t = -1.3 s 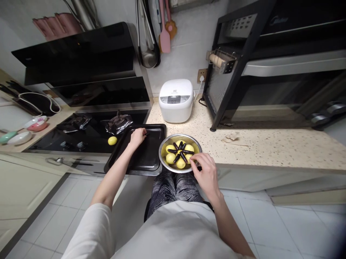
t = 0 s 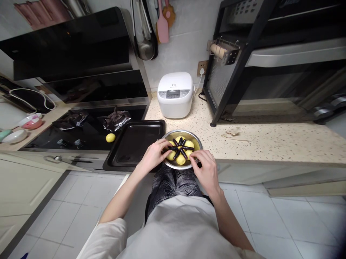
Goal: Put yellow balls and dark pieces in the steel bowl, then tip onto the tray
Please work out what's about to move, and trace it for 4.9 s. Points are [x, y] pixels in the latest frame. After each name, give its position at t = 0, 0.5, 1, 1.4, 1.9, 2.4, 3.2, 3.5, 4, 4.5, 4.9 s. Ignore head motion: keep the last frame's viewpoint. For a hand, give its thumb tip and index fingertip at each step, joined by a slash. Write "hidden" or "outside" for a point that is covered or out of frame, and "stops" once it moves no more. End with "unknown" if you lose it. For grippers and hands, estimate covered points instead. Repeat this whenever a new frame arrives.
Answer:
left hand: [171, 150]/[173, 149] [154, 149]/[157, 148] [175, 159]/[175, 147] [180, 161]/[182, 142] [178, 158]/[182, 143] [178, 151]/[179, 143] [129, 147]/[130, 145] [125, 151]/[125, 149] [126, 156]/[126, 150] [127, 156]/[124, 142] [139, 153]/[140, 146]
right hand: [192, 156]/[190, 159] [195, 156]/[194, 158] [189, 152]/[187, 146] [180, 155]/[176, 139] [182, 153]/[178, 142] [182, 153]/[179, 143] [184, 153]/[182, 148] [184, 150]/[182, 149] [138, 154]/[136, 154] [129, 152]/[124, 150] [151, 140]/[145, 138]

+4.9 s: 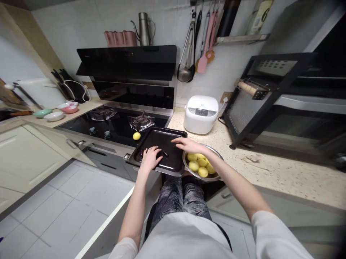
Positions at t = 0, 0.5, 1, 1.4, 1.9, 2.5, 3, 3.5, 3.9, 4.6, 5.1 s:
steel bowl: [203, 163] [203, 162] [197, 144] [180, 133] [175, 130] [176, 126] [203, 150] [206, 160] [206, 160] [202, 162] [202, 162]
small yellow ball: hidden [202, 164] [196, 146] [181, 135] [176, 132] [165, 162] [165, 162] [165, 162] [165, 161] [199, 162] [200, 163]
left hand: [161, 156]/[162, 150] [169, 151]/[175, 151] [155, 155]/[156, 154] [156, 153]/[157, 154] [156, 154]/[157, 154] [156, 155]/[157, 154] [155, 153]/[157, 154] [163, 159]/[168, 153] [167, 163]/[172, 158] [204, 165]/[203, 157] [186, 159]/[190, 155]
right hand: [177, 146]/[171, 143] [216, 158]/[215, 158] [211, 140]/[210, 144] [190, 126]/[191, 128] [184, 127]/[184, 123] [185, 124]/[184, 117] [218, 147]/[217, 151] [220, 158]/[223, 166] [222, 159]/[220, 166] [209, 165]/[207, 158] [200, 165]/[199, 159]

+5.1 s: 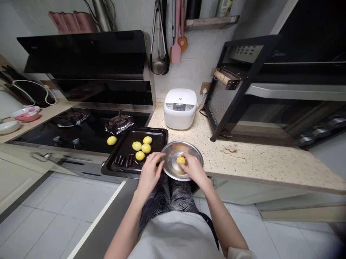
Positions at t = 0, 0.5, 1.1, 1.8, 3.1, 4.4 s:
yellow ball: [156, 159] [157, 159] [162, 153] [187, 156] [181, 154] [183, 153]
yellow ball: [153, 170] [153, 170] [154, 170] [154, 171] [173, 154] [173, 156]
left hand: [163, 161]/[167, 157] [156, 162]/[161, 155] [166, 158]/[163, 149] [155, 170]/[156, 165] [174, 157]/[176, 152] [146, 154]/[148, 145]
right hand: [180, 164]/[179, 158] [180, 166]/[179, 157] [179, 160]/[178, 153] [189, 160]/[184, 152] [188, 158]/[181, 153] [186, 167]/[181, 162]

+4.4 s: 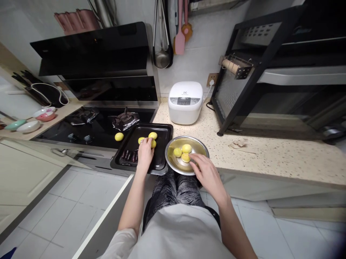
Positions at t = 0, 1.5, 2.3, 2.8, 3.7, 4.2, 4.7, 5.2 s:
yellow ball: [152, 143] [178, 158] stops
yellow ball: [146, 151] [146, 151] [148, 150] [185, 163] [194, 153] [196, 156] stops
yellow ball: [141, 140] [141, 140] [141, 140] [141, 140] [141, 140] [141, 140] [146, 142] [184, 161]
left hand: [151, 149]/[154, 141] [176, 161]/[180, 158] [148, 155]/[148, 147] [186, 167]/[185, 158] [180, 162]/[181, 158] [151, 144]/[151, 136] [147, 145]/[148, 139] [188, 166]/[186, 156]
right hand: [192, 162]/[186, 157] [189, 164]/[184, 161] [192, 164]/[186, 160] [184, 168]/[185, 158] [200, 156]/[190, 150] [197, 159]/[193, 155] [199, 163]/[193, 161] [187, 168]/[184, 155]

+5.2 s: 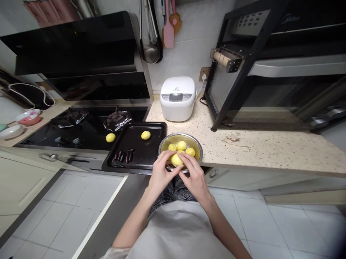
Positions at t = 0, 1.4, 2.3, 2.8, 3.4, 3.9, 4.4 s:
yellow ball: [145, 135] [145, 135] [150, 136] [188, 154] [189, 144] [191, 146] [190, 143]
left hand: [181, 165]/[179, 154] [175, 171]/[174, 158] [151, 140]/[154, 133] [186, 164]/[188, 150] [184, 169]/[181, 149] [185, 150]/[192, 141] [185, 145]/[188, 141]
right hand: [181, 167]/[177, 154] [181, 160]/[179, 157] [191, 158]/[188, 158] [185, 155]/[185, 146] [189, 147]/[186, 139] [192, 149]/[190, 141] [190, 146]/[190, 139]

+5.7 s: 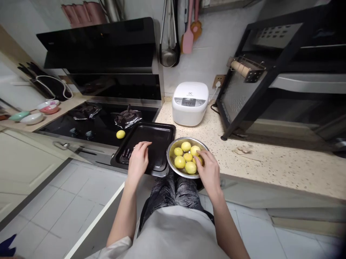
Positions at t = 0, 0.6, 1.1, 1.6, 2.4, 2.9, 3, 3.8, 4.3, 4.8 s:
dark oblong piece: hidden hidden [170, 151] [182, 154] stops
left hand: [147, 148]/[154, 143] [166, 157]/[171, 148] [172, 154]/[171, 149] [184, 156]/[181, 154] [147, 149]/[150, 145] [140, 151]/[143, 148] [140, 150]/[143, 148] [187, 160]/[189, 159] [186, 164]/[188, 161] [163, 165]/[165, 156]
right hand: [196, 156]/[194, 153] [181, 176]/[180, 171] [187, 174]/[183, 172] [190, 173]/[187, 173] [189, 174]/[186, 174] [190, 174]/[187, 173] [190, 174]/[187, 173] [195, 171]/[191, 171] stops

